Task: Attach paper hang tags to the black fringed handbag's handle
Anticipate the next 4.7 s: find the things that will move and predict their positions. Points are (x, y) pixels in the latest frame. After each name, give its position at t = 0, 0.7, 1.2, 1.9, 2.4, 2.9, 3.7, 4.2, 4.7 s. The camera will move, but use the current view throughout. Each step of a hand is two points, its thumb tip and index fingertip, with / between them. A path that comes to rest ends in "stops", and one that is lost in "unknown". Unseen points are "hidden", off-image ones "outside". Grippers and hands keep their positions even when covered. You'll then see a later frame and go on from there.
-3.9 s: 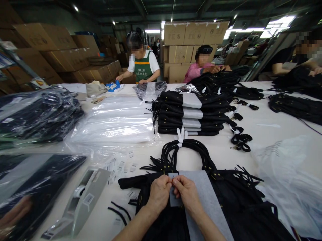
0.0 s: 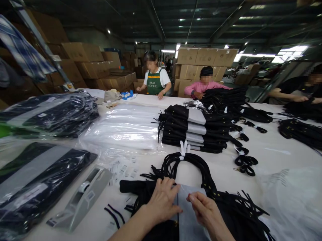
white barcode hang tag: hidden (205, 213) (203, 214) (204, 209) (202, 208) (205, 209) (180, 204) (179, 204) (170, 197)
left hand: (181, 208)/(179, 187) (166, 211)/(166, 212) (162, 183)/(166, 181) (168, 184)/(173, 182) (165, 184)/(174, 182) (167, 185)/(174, 183) (161, 174)/(160, 176) (161, 170)/(161, 172) (157, 183)/(153, 186)
right hand: (189, 193)/(188, 202) (172, 181)/(174, 191) (172, 183)/(169, 187) (171, 184)/(170, 191) (171, 186)/(169, 190) (175, 184)/(176, 193) (173, 182)/(173, 186) (167, 184)/(169, 181) (166, 193)/(168, 196)

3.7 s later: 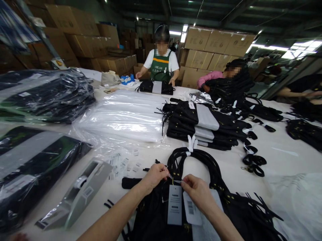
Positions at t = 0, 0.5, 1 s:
white barcode hang tag: (192, 208) (193, 211) (184, 203)
left hand: (169, 172)/(169, 174) (171, 170)/(170, 171) (168, 186)/(162, 189)
right hand: (183, 182)/(183, 186) (178, 186)/(180, 182) (179, 198)/(180, 200)

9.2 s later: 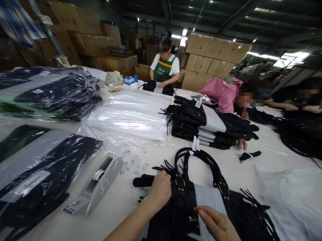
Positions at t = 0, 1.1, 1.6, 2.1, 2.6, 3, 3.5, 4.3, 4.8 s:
grey paper hang tag: hidden hidden hidden (190, 211) (191, 213) (192, 212) (193, 209) (193, 208) (193, 202)
left hand: (168, 182)/(173, 184) (173, 181)/(175, 188) (169, 182)/(171, 186) (177, 184)/(177, 190) (185, 193)/(187, 197) (184, 190)/(185, 195) (183, 188)/(186, 193) (188, 188)/(188, 194) (186, 187)/(186, 189)

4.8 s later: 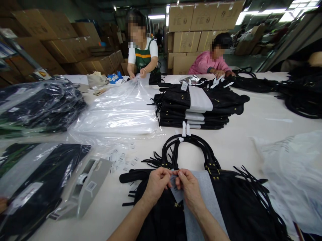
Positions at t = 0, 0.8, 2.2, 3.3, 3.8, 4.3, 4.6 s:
white barcode hang tag: hidden hidden hidden hidden (267, 202) (314, 232) (295, 222)
left hand: (170, 175)/(170, 178) (167, 179)/(168, 183) (166, 182)/(167, 186) (170, 186)/(169, 171) unknown
right hand: (178, 170)/(175, 174) (174, 172)/(173, 179) (169, 177)/(170, 184) unknown

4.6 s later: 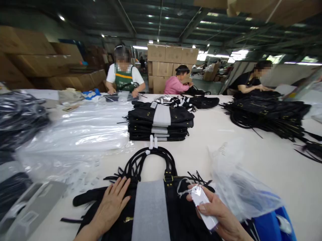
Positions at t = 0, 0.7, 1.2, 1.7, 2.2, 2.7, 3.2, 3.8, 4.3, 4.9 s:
white barcode hang tag: (204, 206) (161, 211) (136, 229) (134, 222) (132, 216) (130, 211) (128, 208) (128, 206) (125, 201) (124, 194)
left hand: (128, 195)/(130, 179) (137, 196)/(135, 202) (126, 196)/(125, 199) (122, 185)/(128, 180) (124, 186)/(128, 184) (116, 180)/(117, 181) (111, 180)/(111, 180) (114, 180)/(114, 179) (114, 178)/(114, 177) (110, 185)/(113, 181)
right hand: (199, 208)/(190, 187) (158, 223)/(155, 204) (123, 203)/(124, 203) (128, 187)/(128, 196) (130, 183)/(130, 193) (131, 190)/(129, 189) (120, 182)/(117, 184) (123, 177)/(121, 182) (130, 196)/(134, 183) (123, 189)/(126, 190)

